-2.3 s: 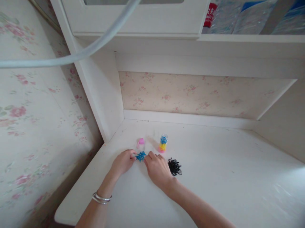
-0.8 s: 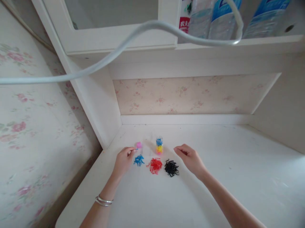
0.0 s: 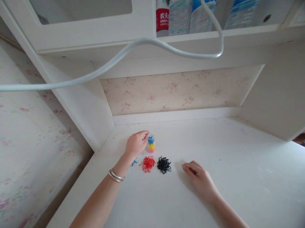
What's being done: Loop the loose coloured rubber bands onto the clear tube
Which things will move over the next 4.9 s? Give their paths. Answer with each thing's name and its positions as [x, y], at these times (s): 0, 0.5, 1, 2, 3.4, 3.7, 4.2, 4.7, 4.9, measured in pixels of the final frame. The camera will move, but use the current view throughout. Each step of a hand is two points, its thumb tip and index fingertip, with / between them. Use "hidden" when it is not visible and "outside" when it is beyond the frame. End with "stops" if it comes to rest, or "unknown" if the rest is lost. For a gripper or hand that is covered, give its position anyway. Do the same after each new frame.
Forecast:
blue rubber band: hidden hidden hidden hidden [140, 145] [149, 135] hidden hidden hidden
left hand: [147, 135]/[150, 133] [129, 148]/[131, 146] [122, 154]/[125, 151] [124, 159]/[125, 160] [138, 143]/[139, 144] [147, 133]/[148, 134] [141, 134]/[144, 134] [127, 152]/[129, 154] [125, 158]/[128, 157]
right hand: [185, 166]/[182, 169] [167, 169]/[164, 174] [134, 162]/[136, 164] [154, 136]/[154, 138] [182, 165]/[180, 169] [183, 166]/[180, 169] [183, 167]/[180, 170] [153, 166]/[152, 171] [138, 162]/[139, 165]

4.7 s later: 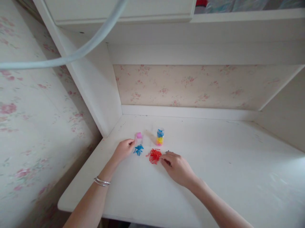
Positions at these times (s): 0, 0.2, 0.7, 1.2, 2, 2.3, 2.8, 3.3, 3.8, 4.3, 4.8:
blue rubber band: hidden hidden hidden [146, 145] [141, 143] [140, 144] [162, 127] [160, 128] hidden hidden hidden
blue rubber band: hidden hidden hidden hidden hidden hidden [139, 144] [139, 144] [138, 145] [151, 134] [162, 129]
left hand: [137, 142]/[137, 144] [134, 147]/[136, 147] [133, 148]/[136, 149] [134, 145]/[135, 147] [139, 146]/[140, 145] [138, 145]/[139, 146] [138, 145]/[138, 145] [137, 145]/[138, 144] [136, 144]/[138, 144] [148, 135]/[149, 136] [161, 128]/[161, 130]
right hand: [164, 159]/[162, 164] [148, 153]/[148, 156] [146, 147]/[145, 148] [152, 146]/[152, 148] [143, 144]/[145, 147] [143, 144]/[144, 148] [167, 127]/[167, 130] [168, 128]/[163, 129] [167, 126]/[163, 127] [190, 155]/[186, 155] [192, 159]/[186, 159]

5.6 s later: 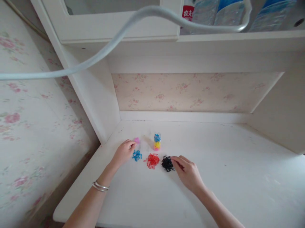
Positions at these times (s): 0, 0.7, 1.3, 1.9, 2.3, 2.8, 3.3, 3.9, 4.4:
blue rubber band: hidden hidden [148, 146] [157, 133] [154, 135] hidden hidden hidden hidden
blue rubber band: hidden hidden hidden hidden [130, 149] [134, 143] [158, 132] [160, 133] hidden
left hand: [135, 145]/[138, 146] [132, 155]/[133, 156] [131, 158]/[133, 158] [128, 150]/[129, 151] [128, 149]/[129, 150] [132, 142]/[133, 143] [156, 131]/[157, 132] [155, 133]/[160, 134] [150, 136]/[160, 136]
right hand: [174, 161]/[170, 161] [142, 157]/[142, 157] [152, 146]/[151, 150] [159, 131]/[158, 134] [156, 132]/[157, 136] [178, 148]/[177, 152] [186, 161]/[183, 166] [186, 164]/[185, 170] [186, 164]/[183, 170]

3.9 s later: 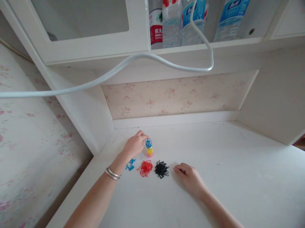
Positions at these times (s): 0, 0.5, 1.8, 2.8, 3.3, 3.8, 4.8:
blue rubber band: hidden hidden hidden hidden [127, 161] [128, 161] [144, 140]
left hand: [143, 140]/[149, 140] [139, 143]/[149, 142] [130, 141]/[139, 140] [122, 165]/[125, 165] [127, 163]/[129, 160] [127, 161]/[129, 164] [127, 167]/[129, 169]
right hand: [176, 167]/[175, 174] [175, 167]/[174, 174] [175, 168]/[174, 175] [131, 167]/[132, 169] [131, 162]/[132, 165] [131, 161]/[131, 165] [147, 139]/[148, 142]

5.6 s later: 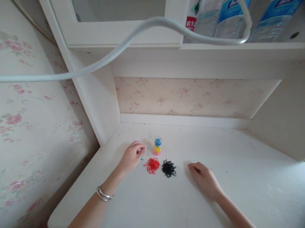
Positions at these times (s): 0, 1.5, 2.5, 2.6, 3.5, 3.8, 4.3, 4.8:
blue rubber band: hidden hidden [142, 154] [146, 155] [158, 137] hidden hidden hidden
left hand: [145, 148]/[146, 149] [134, 152]/[136, 152] [135, 157]/[136, 159] [138, 158]/[138, 159] [135, 156]/[136, 157] [134, 152]/[134, 153] [150, 139]/[151, 140] [159, 136]/[160, 138]
right hand: [190, 165]/[187, 167] [165, 168]/[162, 172] [149, 157]/[147, 157] [152, 154]/[150, 156] [161, 137]/[159, 138] [166, 138]/[163, 139] [193, 168]/[189, 169] [194, 171]/[189, 172]

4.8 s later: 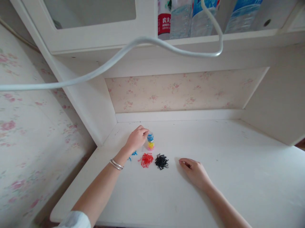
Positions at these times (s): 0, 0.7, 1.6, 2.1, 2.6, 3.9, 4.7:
left hand: [148, 132]/[150, 134] [128, 145]/[130, 148] [128, 158]/[128, 159] [128, 155]/[129, 157] [125, 153]/[126, 156] [128, 157]/[127, 157] [126, 156]/[127, 157]
right hand: [182, 161]/[179, 163] [145, 165]/[144, 170] [133, 153]/[133, 154] [151, 132]/[150, 134] [152, 131]/[150, 133] [149, 136]/[147, 135] [146, 136]/[148, 137]

